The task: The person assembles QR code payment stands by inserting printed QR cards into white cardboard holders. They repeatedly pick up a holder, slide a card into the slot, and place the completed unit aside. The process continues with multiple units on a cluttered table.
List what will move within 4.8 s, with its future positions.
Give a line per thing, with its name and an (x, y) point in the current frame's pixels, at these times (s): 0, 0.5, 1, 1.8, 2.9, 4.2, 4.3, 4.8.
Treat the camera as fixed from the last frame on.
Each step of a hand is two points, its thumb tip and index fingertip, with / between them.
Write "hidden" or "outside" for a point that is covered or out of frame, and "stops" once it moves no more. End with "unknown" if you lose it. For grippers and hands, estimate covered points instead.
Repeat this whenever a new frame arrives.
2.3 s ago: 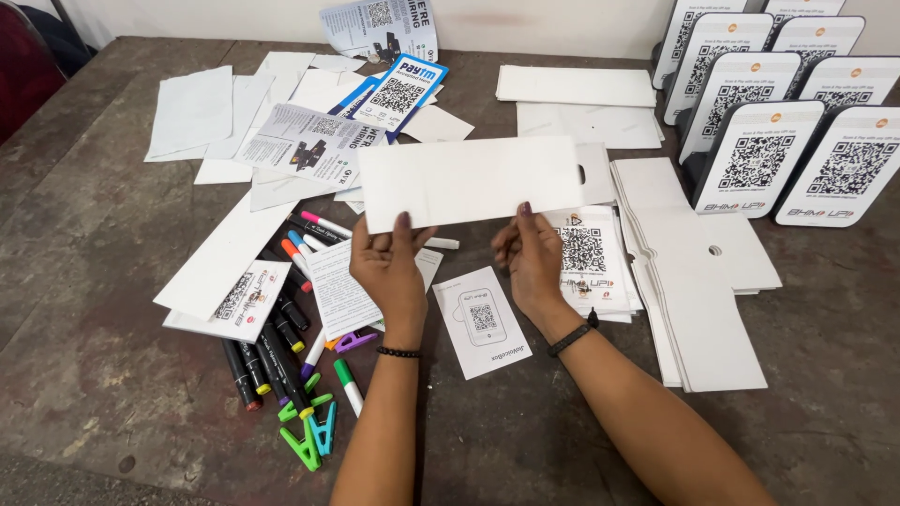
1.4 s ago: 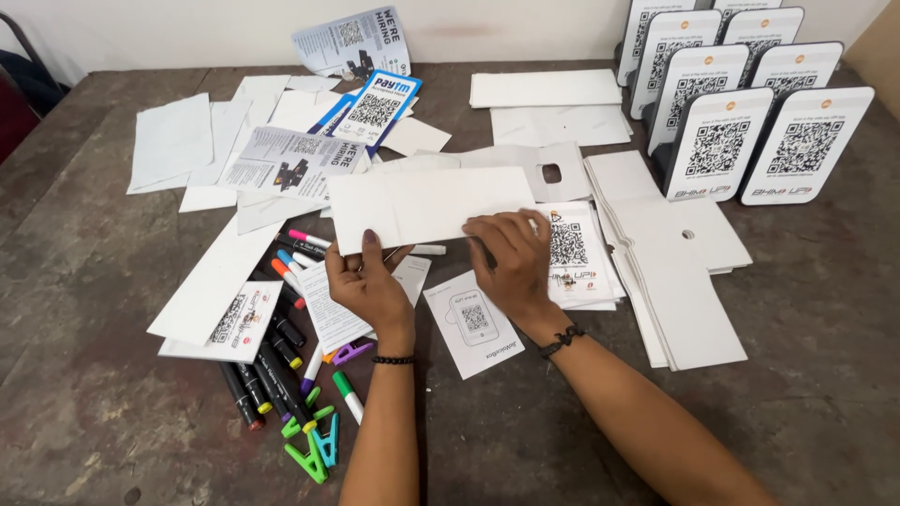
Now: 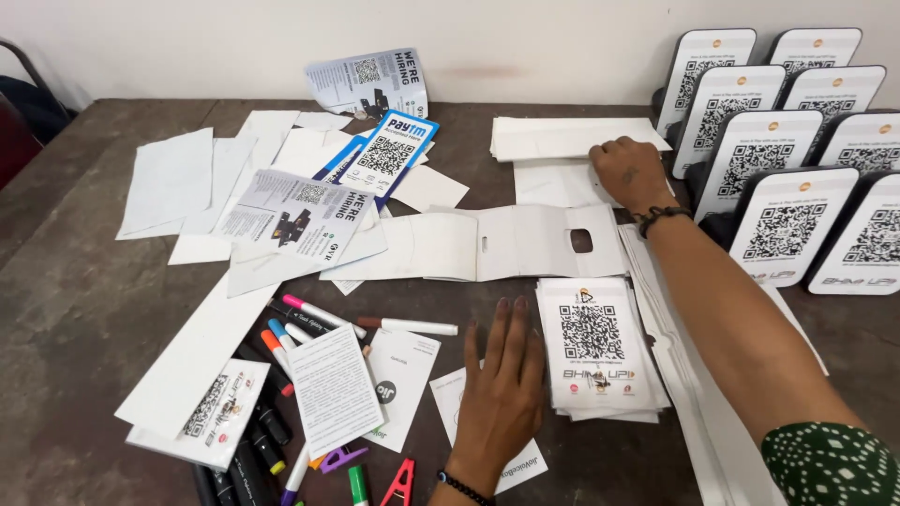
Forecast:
white creased cardboard strip: (302, 152) (302, 152) (302, 152) (302, 152) (302, 152) (294, 165) (297, 163) (290, 174)
long white cardboard strip: (197, 354) (197, 354) (197, 354) (197, 354) (173, 374) (189, 339) stops
We're Hiring flyer: (295, 218) (295, 218) (295, 218) (295, 218) (327, 274) (379, 287) (379, 288) (395, 291)
dark blue Paytm card with yellow edge: (340, 160) (340, 160) (340, 160) (340, 160) (340, 160) (340, 160) (319, 180) (322, 176)
dark blue Paytm QR card: hidden hidden hidden hidden (354, 194) (354, 194) (358, 179) (355, 174)
white BHIM UPI QR card pack: (208, 408) (208, 408) (208, 408) (208, 408) (191, 421) (170, 429) stops
left hand: (535, 375)/(530, 337) (531, 375)/(525, 345) (530, 375)/(522, 353) (512, 381)/(511, 358) (298, 261)/(235, 245) (304, 231)/(284, 237) (303, 211)/(299, 214) (296, 213)/(293, 211)
right hand: (606, 162)/(605, 163) (594, 162)/(594, 164) (580, 164)/(588, 170) (487, 310)/(484, 308) (477, 325)/(473, 325) (470, 319)/(468, 319) stops

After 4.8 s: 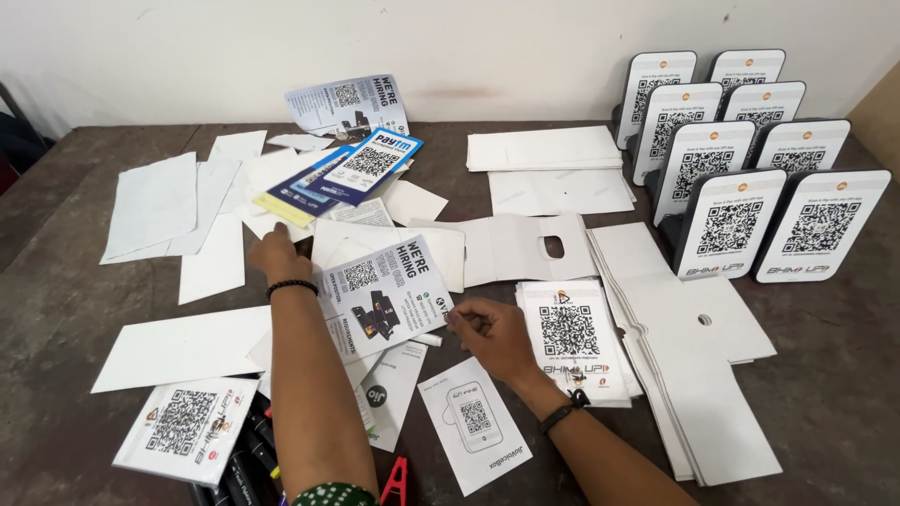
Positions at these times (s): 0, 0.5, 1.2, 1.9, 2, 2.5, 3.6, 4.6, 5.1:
white cardboard strip: (222, 225) (222, 225) (222, 225) (222, 225) (222, 225) (216, 206) (194, 220) (86, 341) (349, 312)
white creased cardboard strip: (274, 190) (144, 181) (398, 348) stops
We're Hiring flyer: (380, 295) (361, 312) (442, 351) (446, 339) (447, 338) (449, 341) (450, 337) (442, 373) (442, 389)
light blue Paytm QR card: (370, 162) (353, 219) (382, 266) stops
dark blue Paytm card with yellow edge: (307, 190) (270, 253) (298, 363) stops
dark blue Paytm QR card: (337, 187) (318, 270) hidden hidden hidden hidden hidden (352, 252) (352, 252)
left hand: (281, 226)/(278, 225) (150, 265)/(140, 256) (280, 326)/(270, 309) (243, 281)/(176, 307) (245, 284)/(159, 311) (182, 276)/(196, 276) (177, 281)/(181, 286) (63, 425)/(59, 411) (317, 373)/(309, 347)
right hand: (451, 318)/(448, 319) (447, 313)/(446, 318) (452, 317)/(449, 321) (454, 314)/(451, 320) (455, 314)/(451, 319) (454, 312)/(451, 318) (451, 314)/(448, 318) (457, 319)/(452, 319) (487, 320)/(455, 327)

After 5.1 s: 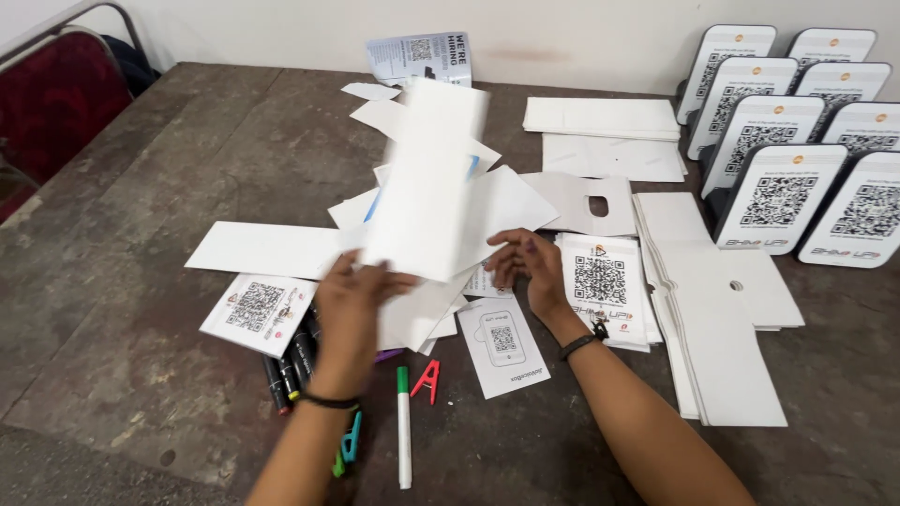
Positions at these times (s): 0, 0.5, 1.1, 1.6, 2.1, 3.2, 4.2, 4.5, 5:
white cardboard strip: (426, 180) (571, 182) (544, 184) (540, 186) (533, 189) (528, 205) (538, 164) (511, 178) (522, 195)
white creased cardboard strip: (429, 306) (414, 301) (402, 297) (389, 262) (395, 254) (413, 228) (527, 172) (494, 177) (479, 190)
dark blue Paytm QR card: (412, 178) (412, 178) (369, 155) (400, 155) stops
thin white paper sheets: (492, 208) (422, 238) (323, 224) (347, 214) stops
left hand: (379, 266)/(372, 249) (492, 270)/(494, 243) (380, 227)/(375, 208) (444, 271)/(443, 233) (460, 280)/(434, 243) (440, 270)/(407, 247) (507, 272)/(464, 226) (471, 275)/(440, 229) (473, 273)/(445, 227)
right hand: (526, 246)/(496, 250) (562, 220)/(552, 219) (545, 222)/(537, 220) (545, 221)/(537, 220) (540, 223)/(533, 224) (546, 227)/(536, 234) (538, 236)/(532, 228) (515, 254)/(515, 225) (501, 261)/(503, 247)

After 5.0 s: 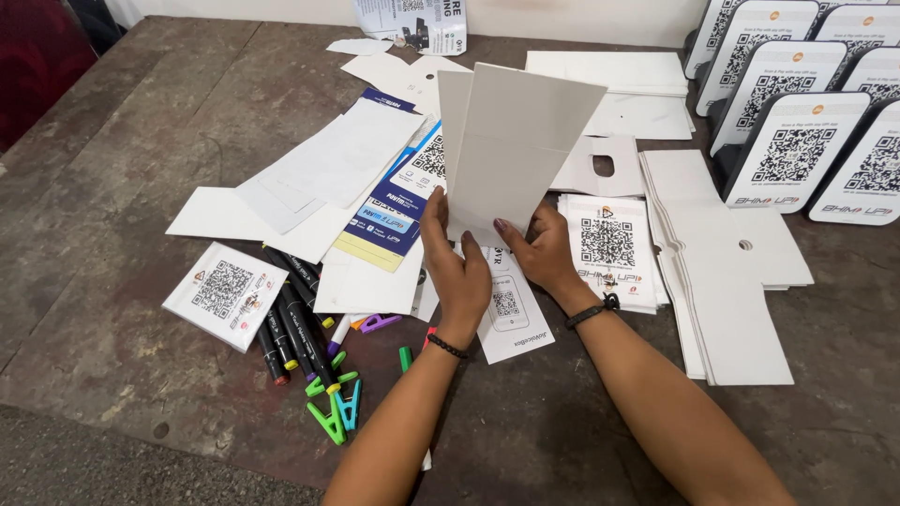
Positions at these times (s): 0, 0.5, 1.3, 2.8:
white cardboard strip: (517, 155) (493, 137) (500, 137) (491, 137)
white creased cardboard strip: (471, 148) (489, 137) (496, 137) (487, 137)
left hand: (466, 236)/(436, 188) (483, 243)/(440, 197) (483, 232)/(460, 203) (461, 235)/(454, 209)
right hand: (495, 224)/(497, 209) (493, 226)/(506, 198) (499, 219)/(507, 196) (491, 220)/(526, 178)

